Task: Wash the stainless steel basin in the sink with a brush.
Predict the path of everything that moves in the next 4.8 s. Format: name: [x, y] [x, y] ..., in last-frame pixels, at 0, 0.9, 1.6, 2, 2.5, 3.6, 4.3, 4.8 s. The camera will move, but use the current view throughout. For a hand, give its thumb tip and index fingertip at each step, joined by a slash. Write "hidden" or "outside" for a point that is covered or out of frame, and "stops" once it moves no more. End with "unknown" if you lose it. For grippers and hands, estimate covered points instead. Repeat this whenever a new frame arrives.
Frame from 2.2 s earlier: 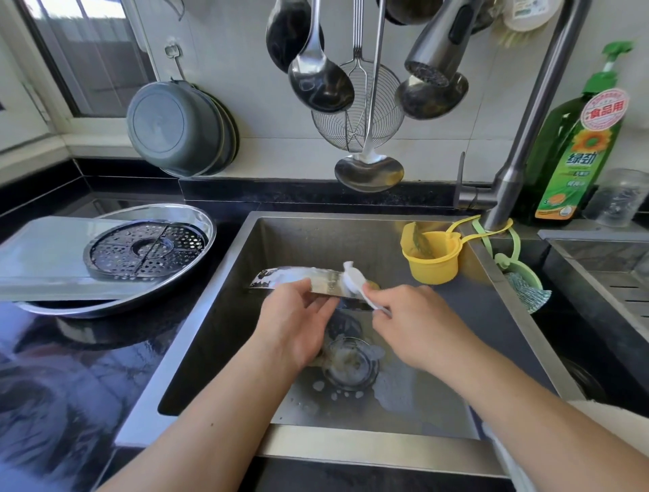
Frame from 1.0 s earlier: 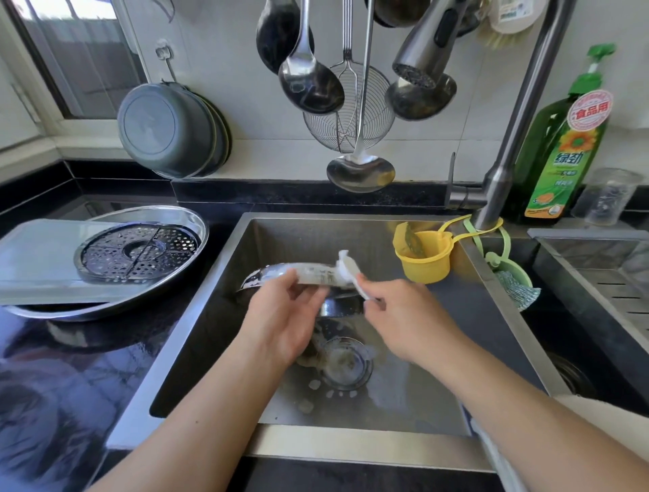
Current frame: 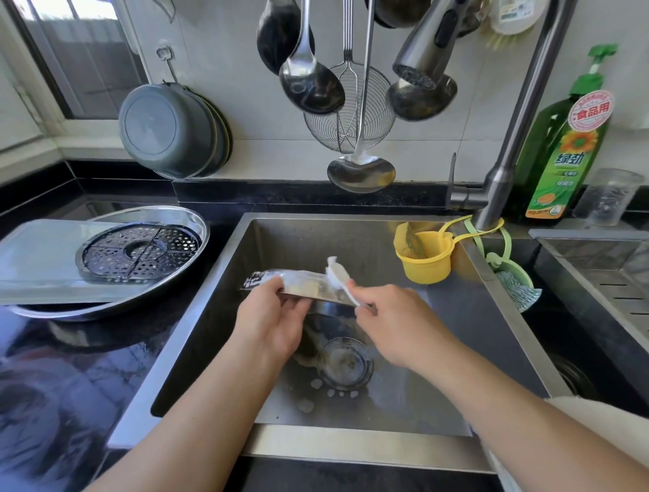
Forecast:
stainless steel basin: [304, 289] [311, 288] [308, 289] [304, 289] [312, 287] [317, 301] [312, 293] [306, 282]
small white brush: [344, 281] [362, 274] [344, 275] [338, 290] [365, 276] [370, 296] [364, 290] [375, 273]
left hand: [289, 278]/[297, 275] [275, 260]/[296, 261] [302, 276]/[312, 271] [295, 289]/[300, 284] [289, 278]/[298, 272] [296, 281]/[301, 282] [286, 283]/[290, 281] [257, 299]/[256, 290]
right hand: [362, 298]/[342, 270] [374, 291]/[357, 263] [362, 294]/[342, 265] [357, 308]/[335, 283] [378, 293]/[364, 269] [381, 310]/[369, 311] [377, 307]/[360, 287] [398, 295]/[375, 271]

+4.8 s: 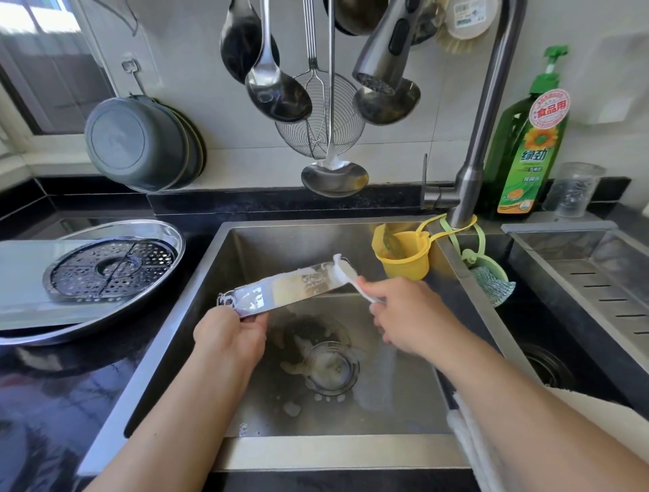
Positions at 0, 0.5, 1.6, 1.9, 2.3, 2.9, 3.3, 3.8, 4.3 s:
stainless steel basin: [286, 289] [287, 286] [337, 331] [341, 324] [333, 327] [329, 328] [320, 316] [312, 316] [299, 306]
small white brush: [352, 277] [369, 269] [347, 250] [362, 249] [330, 272] [329, 277] [296, 302] [301, 298] [335, 289]
left hand: [236, 310]/[236, 300] [196, 296]/[209, 292] [274, 255]/[295, 285] [269, 254]/[297, 276] [266, 256]/[292, 284] [258, 257]/[282, 283] [250, 260]/[278, 279] [245, 261]/[260, 276] [233, 270]/[234, 290]
right hand: [375, 297]/[352, 274] [387, 294]/[364, 273] [364, 270]/[348, 244] [377, 268]/[362, 243] [347, 296]/[328, 269] [346, 297]/[326, 275] [322, 322]/[298, 299] [323, 317]/[300, 294] [353, 301]/[332, 284]

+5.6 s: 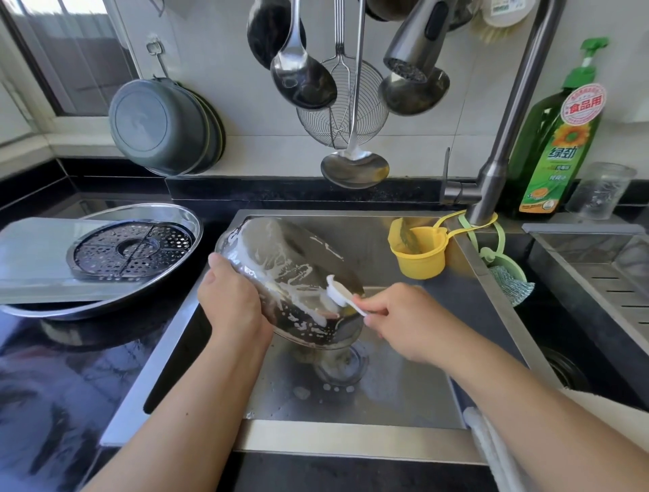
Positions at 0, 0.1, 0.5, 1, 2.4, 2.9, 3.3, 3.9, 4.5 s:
stainless steel basin: [292, 282] [288, 282] [286, 280] [286, 275] [181, 400] [186, 395] stops
small white brush: [346, 296] [319, 296] [313, 296] [346, 289] [172, 461] [254, 443] [286, 390] [297, 431] [313, 444]
left hand: [221, 258]/[241, 271] [218, 260]/[240, 269] [213, 272]/[234, 274] [216, 268]/[230, 275] [80, 387]/[78, 362] [84, 377]/[75, 349] [77, 384]/[81, 345] [77, 379]/[70, 345] [71, 376]/[62, 347]
right hand: [362, 308]/[341, 291] [343, 314]/[319, 293] [340, 314]/[312, 289] [370, 303]/[345, 288] [227, 451]/[181, 427] [302, 450]/[254, 418] [325, 406]/[285, 382] [339, 463]/[298, 417] [323, 462]/[300, 455]

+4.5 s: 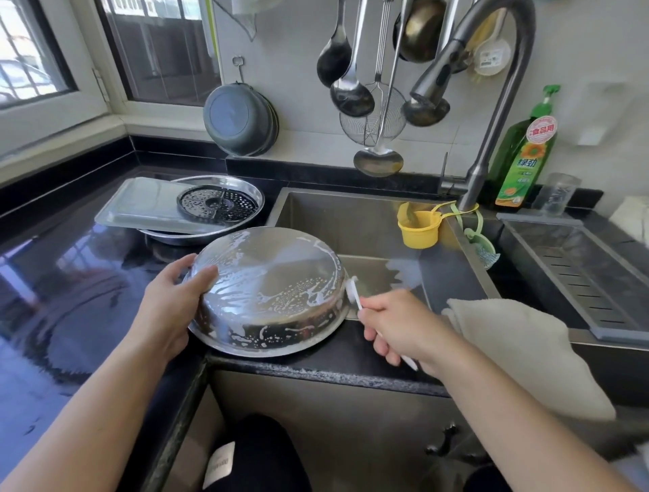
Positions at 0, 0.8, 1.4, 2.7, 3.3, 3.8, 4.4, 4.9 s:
small white brush: [358, 302] [336, 306] [282, 333] [280, 273] [278, 261] [255, 277] [253, 261] [243, 254]
right hand: [364, 310]/[350, 309] [337, 338]/[337, 300] [284, 392]/[287, 344] [311, 268]/[282, 268] [301, 255]/[279, 258] [287, 270]/[257, 269] [275, 254]/[258, 255] [270, 249]/[253, 254]

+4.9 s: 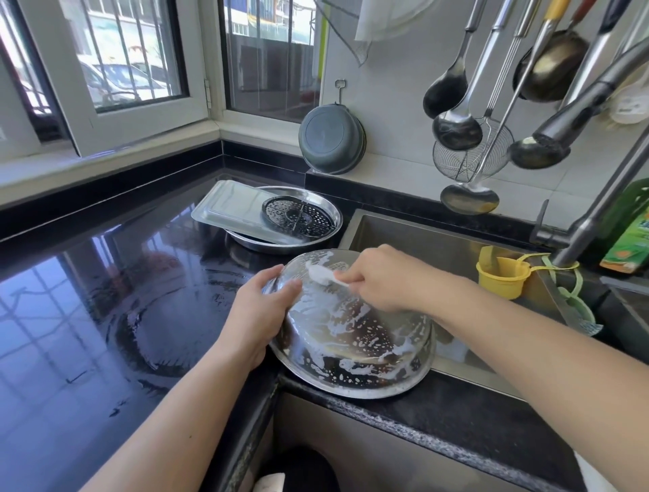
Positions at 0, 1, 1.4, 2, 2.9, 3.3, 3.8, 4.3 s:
small white brush: [327, 276] [362, 249] [373, 253] [374, 257] [434, 294] [417, 279] [441, 310] [419, 306]
right hand: [355, 276]/[335, 277] [392, 245]/[391, 251] [402, 254]/[402, 260] [398, 260]/[385, 265] [461, 304]/[438, 299] [437, 286]/[419, 281] [465, 319]/[436, 303] [446, 305]/[418, 300]

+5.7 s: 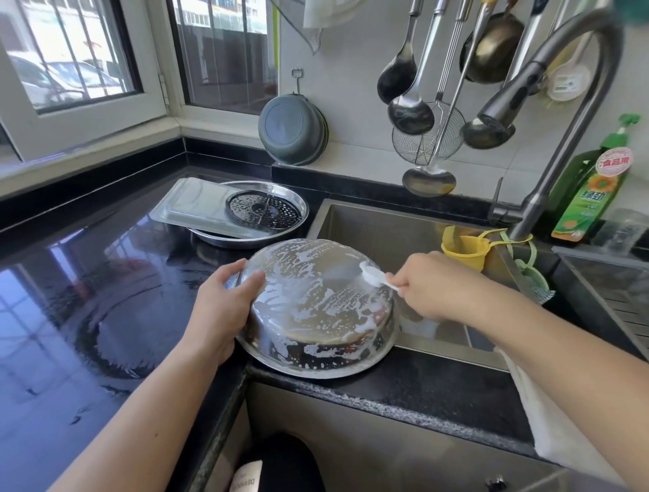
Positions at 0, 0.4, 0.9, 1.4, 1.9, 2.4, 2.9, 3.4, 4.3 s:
stainless steel basin: [316, 306] [316, 307] [317, 307] [318, 307] [319, 307] [318, 307] [318, 308] [371, 266] [399, 299]
small white brush: [378, 277] [365, 279] [351, 278] [361, 261] [344, 262] [353, 247] [314, 275] [453, 238] [456, 264]
left hand: [261, 267]/[246, 254] [261, 267]/[246, 256] [261, 269]/[248, 256] [261, 268]/[248, 256] [263, 269]/[249, 256] [263, 267]/[250, 255] [264, 269]/[246, 263] [333, 224]/[337, 226] [394, 338]/[394, 339]
right hand: [398, 279]/[383, 275] [387, 286]/[370, 285] [385, 279]/[361, 283] [384, 270]/[371, 269] [373, 266]/[354, 267] [377, 256]/[366, 254] [342, 277]/[322, 275] [472, 253]/[456, 243] [472, 277]/[458, 262]

